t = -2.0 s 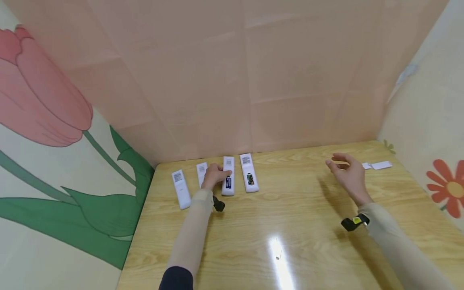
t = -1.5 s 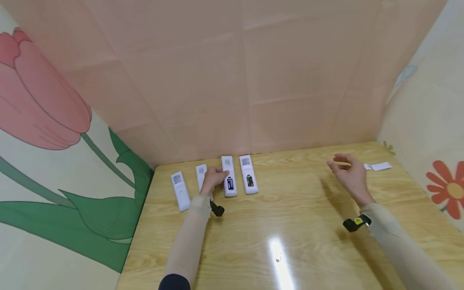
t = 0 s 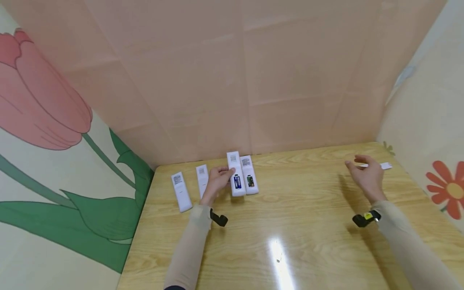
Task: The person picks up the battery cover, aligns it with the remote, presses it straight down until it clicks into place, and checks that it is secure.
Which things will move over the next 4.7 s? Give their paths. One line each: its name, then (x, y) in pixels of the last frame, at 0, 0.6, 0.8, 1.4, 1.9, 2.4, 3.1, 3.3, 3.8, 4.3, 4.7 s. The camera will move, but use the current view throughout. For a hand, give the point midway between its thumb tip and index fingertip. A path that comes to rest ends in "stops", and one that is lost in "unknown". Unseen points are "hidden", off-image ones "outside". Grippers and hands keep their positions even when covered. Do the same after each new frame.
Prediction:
white remote control: (236, 173) (237, 176) (237, 175) (236, 175) (239, 175) (240, 176) (245, 176) (247, 177) stops
white battery cover: (363, 167) (363, 167) (363, 168) (362, 168) (361, 168) (360, 167) (343, 167) (336, 167) (323, 167) (315, 168) (309, 167)
left hand: (241, 169) (241, 171) (242, 170) (241, 169) (244, 170) (244, 170) (249, 170) (252, 171) stops
right hand: (360, 159) (364, 162) (368, 164) (371, 168) (370, 168) (373, 167) (356, 163) (348, 163) (336, 162) (327, 161) (321, 160)

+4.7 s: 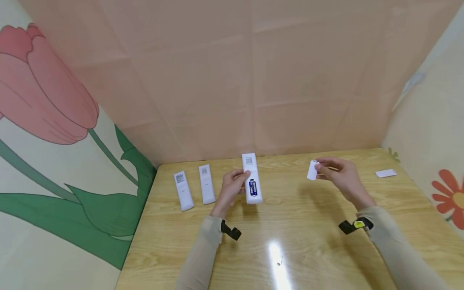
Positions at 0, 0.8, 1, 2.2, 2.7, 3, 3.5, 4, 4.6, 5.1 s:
white remote control: (252, 178) (253, 180) (255, 181) (259, 181) (260, 182) (262, 183) (265, 184) stops
white battery cover: (313, 170) (306, 170) (304, 171) (283, 178) (279, 179) (278, 180) (274, 182) (270, 187) (266, 193) (267, 194)
left hand: (257, 171) (259, 172) (260, 173) (264, 172) (265, 173) (267, 175) (270, 176) stops
right hand: (325, 164) (318, 164) (316, 165) (294, 171) (289, 172) (288, 173) (284, 175) (280, 180) (277, 185) (276, 186)

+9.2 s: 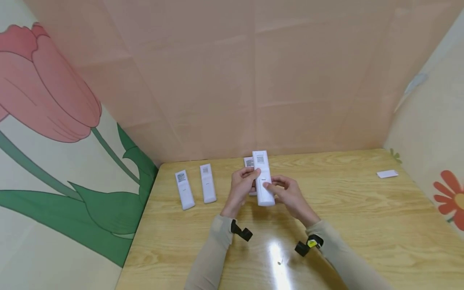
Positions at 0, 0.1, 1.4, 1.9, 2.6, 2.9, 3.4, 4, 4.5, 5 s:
white remote control: (263, 178) (263, 178) (257, 171) (253, 171) (244, 172) (240, 172) (236, 170) (234, 173) (233, 175) (233, 177)
white battery cover: (265, 189) (265, 189) (259, 182) (255, 181) (245, 181) (242, 182) (238, 180) (235, 182) stops
left hand: (268, 170) (268, 169) (262, 163) (256, 163) (247, 164) (243, 165) (239, 165) (237, 170) (236, 172) (236, 174)
right hand: (274, 183) (274, 182) (273, 182) (269, 182) (260, 185) (256, 186) (253, 185) (250, 187) stops

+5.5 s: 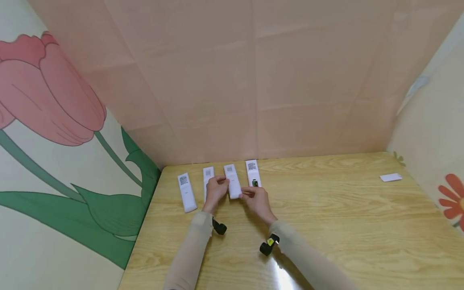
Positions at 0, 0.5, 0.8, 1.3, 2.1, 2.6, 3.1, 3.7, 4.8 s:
left hand: (237, 179) (237, 182) (238, 182) (241, 176) (259, 179) (263, 180) (264, 178) (263, 177) (263, 173)
right hand: (249, 193) (248, 197) (248, 198) (252, 197) (287, 178) (310, 169) (331, 161) (355, 155) (396, 162)

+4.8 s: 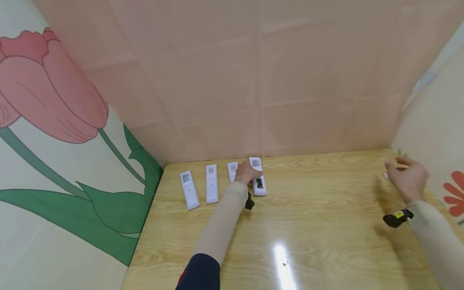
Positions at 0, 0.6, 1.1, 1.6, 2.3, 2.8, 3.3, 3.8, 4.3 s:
white battery cover: (388, 176) (388, 176) (394, 173) (395, 175) (385, 161) (385, 161) (388, 161) hidden hidden
right hand: (401, 161) outside (408, 176) (410, 177) (401, 177) (400, 166) (404, 165) unknown

